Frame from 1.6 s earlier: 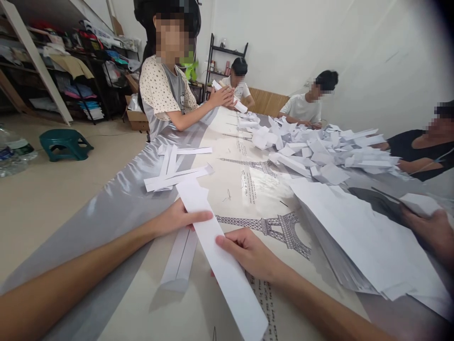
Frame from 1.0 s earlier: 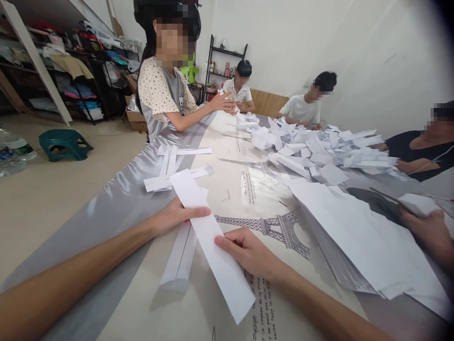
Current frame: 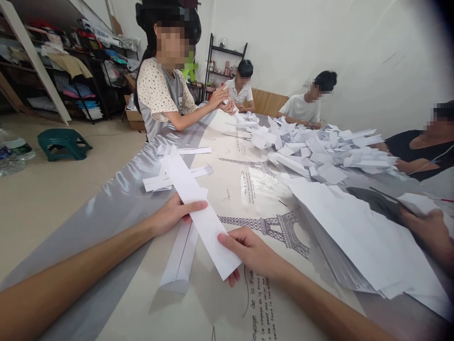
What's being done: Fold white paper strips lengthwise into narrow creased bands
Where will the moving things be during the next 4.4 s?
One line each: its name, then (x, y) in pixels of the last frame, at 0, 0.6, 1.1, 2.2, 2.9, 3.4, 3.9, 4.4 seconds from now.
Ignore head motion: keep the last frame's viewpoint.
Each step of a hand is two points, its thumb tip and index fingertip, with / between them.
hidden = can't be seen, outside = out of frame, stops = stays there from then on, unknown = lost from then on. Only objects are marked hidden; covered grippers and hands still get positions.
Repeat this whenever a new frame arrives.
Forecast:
white folded paper strip: (199, 211) (194, 204) (194, 201) (216, 215) (221, 228) (223, 227) (215, 227) (214, 227)
right hand: (218, 235)/(226, 273) (218, 236)/(226, 274) (218, 236)/(226, 275) (218, 236)/(232, 263) (220, 241)/(229, 261) (224, 225)/(234, 254) (232, 215)/(234, 235) (235, 211)/(246, 231)

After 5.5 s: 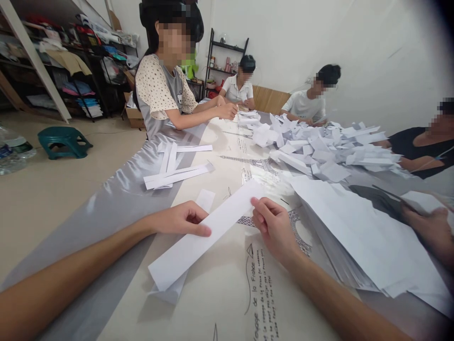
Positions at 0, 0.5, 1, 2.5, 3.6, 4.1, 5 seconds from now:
left hand: (212, 235)/(198, 239) (213, 232)/(196, 235) (215, 231)/(206, 240) (215, 231)/(197, 235) (217, 232)/(198, 235) (215, 232)/(197, 234) (216, 233)/(194, 229)
right hand: (252, 199)/(265, 221) (252, 199)/(264, 220) (228, 224)/(234, 236) (239, 208)/(247, 223) (242, 205)/(254, 224) (249, 200)/(261, 221) (255, 196)/(263, 214)

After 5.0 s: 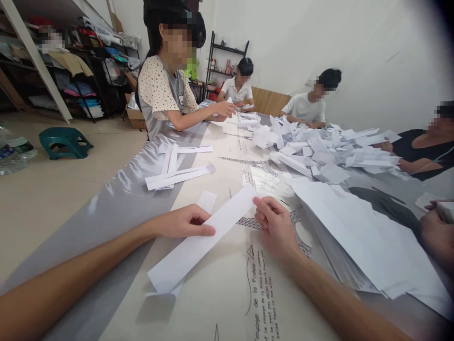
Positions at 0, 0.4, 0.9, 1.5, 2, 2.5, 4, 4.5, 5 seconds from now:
white folded paper strip: (205, 238) (204, 238) (208, 227) (234, 247) (236, 241) (243, 240) (239, 231) (241, 233) (224, 209)
left hand: (217, 234)/(195, 230) (217, 233)/(195, 230) (217, 216)/(194, 222) (215, 217)/(224, 214) (219, 233)/(231, 219) (219, 234)/(234, 215) (213, 214)/(215, 203) (206, 193)/(210, 189) (194, 196)/(207, 201)
right hand: (256, 198)/(264, 215) (257, 198)/(263, 212) (231, 216)/(231, 228) (241, 218)/(246, 227) (228, 232)/(232, 200) (235, 227)/(230, 202) (241, 227)/(227, 214) (245, 233)/(240, 233) (260, 210)/(244, 211)

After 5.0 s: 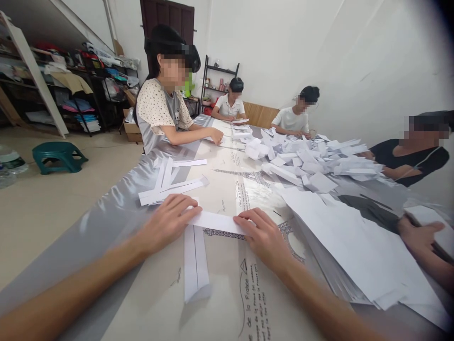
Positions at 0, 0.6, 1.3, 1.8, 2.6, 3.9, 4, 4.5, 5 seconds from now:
white folded paper strip: (216, 223) (217, 234) (216, 231) (221, 229) (217, 233) (213, 232) (212, 231) (214, 225) (215, 221)
left hand: (187, 211)/(200, 215) (205, 247)/(213, 222) (204, 235)/(210, 222) (197, 218)/(204, 217) (202, 233)/(205, 232) (198, 217)/(202, 223) (197, 217)/(201, 222) (211, 237)/(213, 221) (210, 240)/(214, 215)
right hand: (252, 223)/(236, 224) (225, 255)/(220, 223) (229, 245)/(222, 222) (243, 225)/(236, 231) (231, 247)/(223, 235) (242, 238)/(218, 231) (241, 242)/(214, 231) (230, 239)/(216, 224) (223, 246)/(219, 218)

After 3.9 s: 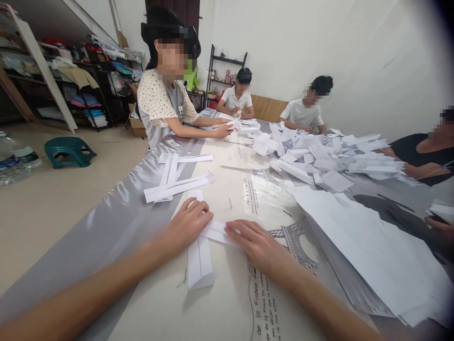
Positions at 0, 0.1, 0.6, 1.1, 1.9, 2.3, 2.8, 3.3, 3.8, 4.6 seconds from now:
white folded paper strip: (220, 232) (218, 231) (222, 224) (222, 221) (221, 221) (223, 223) (221, 220) (222, 222) (212, 218) (220, 222)
left hand: (204, 215)/(208, 221) (203, 215)/(208, 220) (218, 237)/(220, 219) (216, 240)/(221, 214) (208, 240)/(213, 210) (208, 239)/(216, 214) (207, 239)/(208, 210) (205, 236)/(206, 210) (201, 226)/(193, 205) (196, 211)/(195, 216)
right hand: (251, 239)/(225, 232) (249, 244)/(222, 231) (238, 240)/(223, 223) (231, 247)/(226, 218) (233, 246)/(229, 217) (221, 253)/(218, 220) (230, 247)/(225, 219) (252, 259)/(248, 227) (244, 222)/(248, 236) (245, 221)/(237, 220)

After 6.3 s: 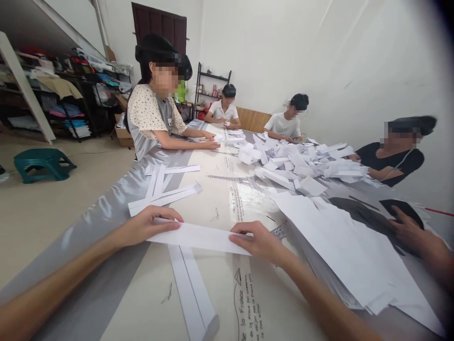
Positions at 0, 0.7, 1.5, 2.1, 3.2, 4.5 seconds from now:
left hand: (181, 225)/(181, 227) (182, 228)/(193, 231) (197, 246)/(199, 245) (199, 244)/(208, 225) (197, 241)/(201, 238) (185, 245)/(195, 240)
right hand: (231, 237)/(231, 244) (233, 233)/(223, 233) (223, 247)/(226, 244) (228, 250)/(228, 250) (220, 265)/(211, 267) (221, 263)/(204, 261)

